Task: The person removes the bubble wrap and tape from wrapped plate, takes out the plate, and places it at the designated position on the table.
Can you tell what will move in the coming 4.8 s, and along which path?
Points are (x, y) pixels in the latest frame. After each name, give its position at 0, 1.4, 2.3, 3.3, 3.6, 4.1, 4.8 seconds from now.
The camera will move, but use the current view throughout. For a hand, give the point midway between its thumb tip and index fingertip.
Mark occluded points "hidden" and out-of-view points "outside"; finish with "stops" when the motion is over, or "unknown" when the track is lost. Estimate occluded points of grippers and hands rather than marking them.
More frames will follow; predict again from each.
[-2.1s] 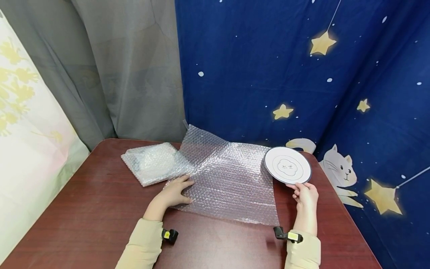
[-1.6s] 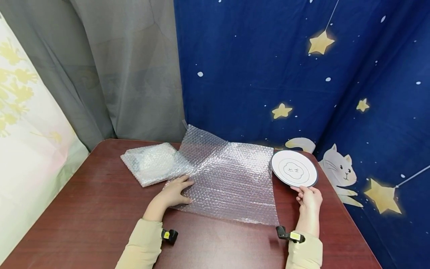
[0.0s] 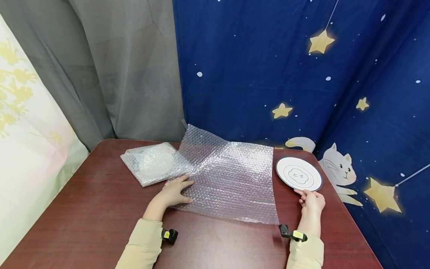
right hand: (302, 191) (303, 193) (309, 188) (287, 169) (275, 167) (253, 168) (228, 171)

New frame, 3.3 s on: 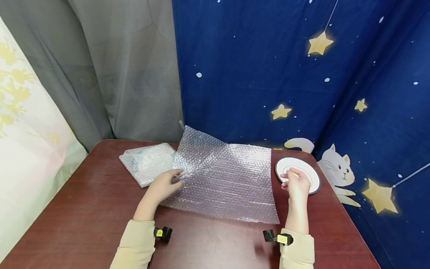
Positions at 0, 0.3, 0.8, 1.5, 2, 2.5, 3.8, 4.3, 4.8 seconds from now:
left hand: (179, 176) (171, 172) (155, 166) (140, 163) (130, 164) (119, 165) (117, 167) (119, 168) (120, 168)
right hand: (286, 169) (274, 167) (252, 168) (227, 172) (215, 175) (202, 175) (174, 170) (168, 172) (163, 174)

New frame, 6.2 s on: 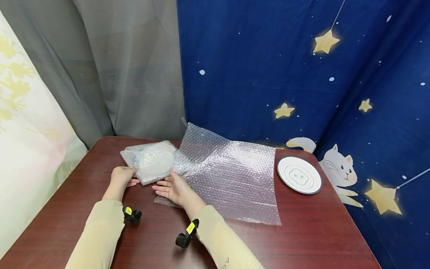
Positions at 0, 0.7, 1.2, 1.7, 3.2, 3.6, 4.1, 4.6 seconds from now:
green-rimmed plate in bubble wrap: (155, 161) (152, 163) (150, 164) (146, 164) (137, 150) (143, 149) (150, 150) (160, 152)
left hand: (130, 172) (131, 177) (129, 177) (124, 176) (114, 166) (118, 164) (126, 165) (137, 167)
right hand: (163, 175) (162, 175) (159, 175) (155, 173) (152, 162) (156, 161) (162, 163) (175, 166)

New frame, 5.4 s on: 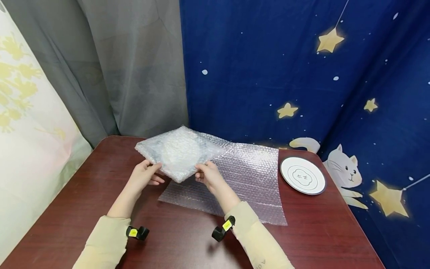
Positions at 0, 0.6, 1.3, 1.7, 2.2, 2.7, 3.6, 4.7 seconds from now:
green-rimmed plate in bubble wrap: (180, 152) (192, 156) (206, 158) (211, 162) (212, 165) stops
left hand: (156, 165) (168, 168) (183, 169) (189, 173) (191, 177) stops
right hand: (195, 167) (206, 170) (220, 173) (225, 177) (227, 180) (226, 180) (223, 181) (221, 182)

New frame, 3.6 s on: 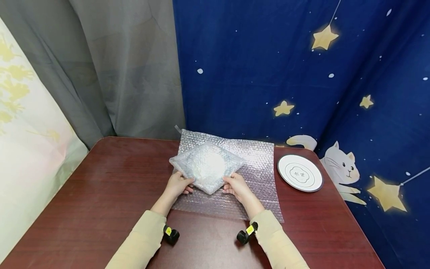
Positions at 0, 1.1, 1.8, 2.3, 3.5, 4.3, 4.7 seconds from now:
right hand: (220, 180) (218, 181) (220, 183) (216, 175) (193, 181) (195, 184) (195, 184)

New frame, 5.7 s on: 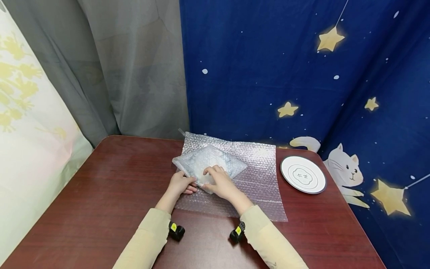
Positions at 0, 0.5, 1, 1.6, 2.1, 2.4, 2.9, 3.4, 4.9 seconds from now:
left hand: (190, 179) (190, 178) (190, 178) (190, 179) (190, 179) (190, 179) (190, 179) (190, 178) (176, 167)
right hand: (199, 181) (211, 181) (218, 182) (221, 179) (222, 176) (225, 169) (230, 161) (231, 158) (237, 158)

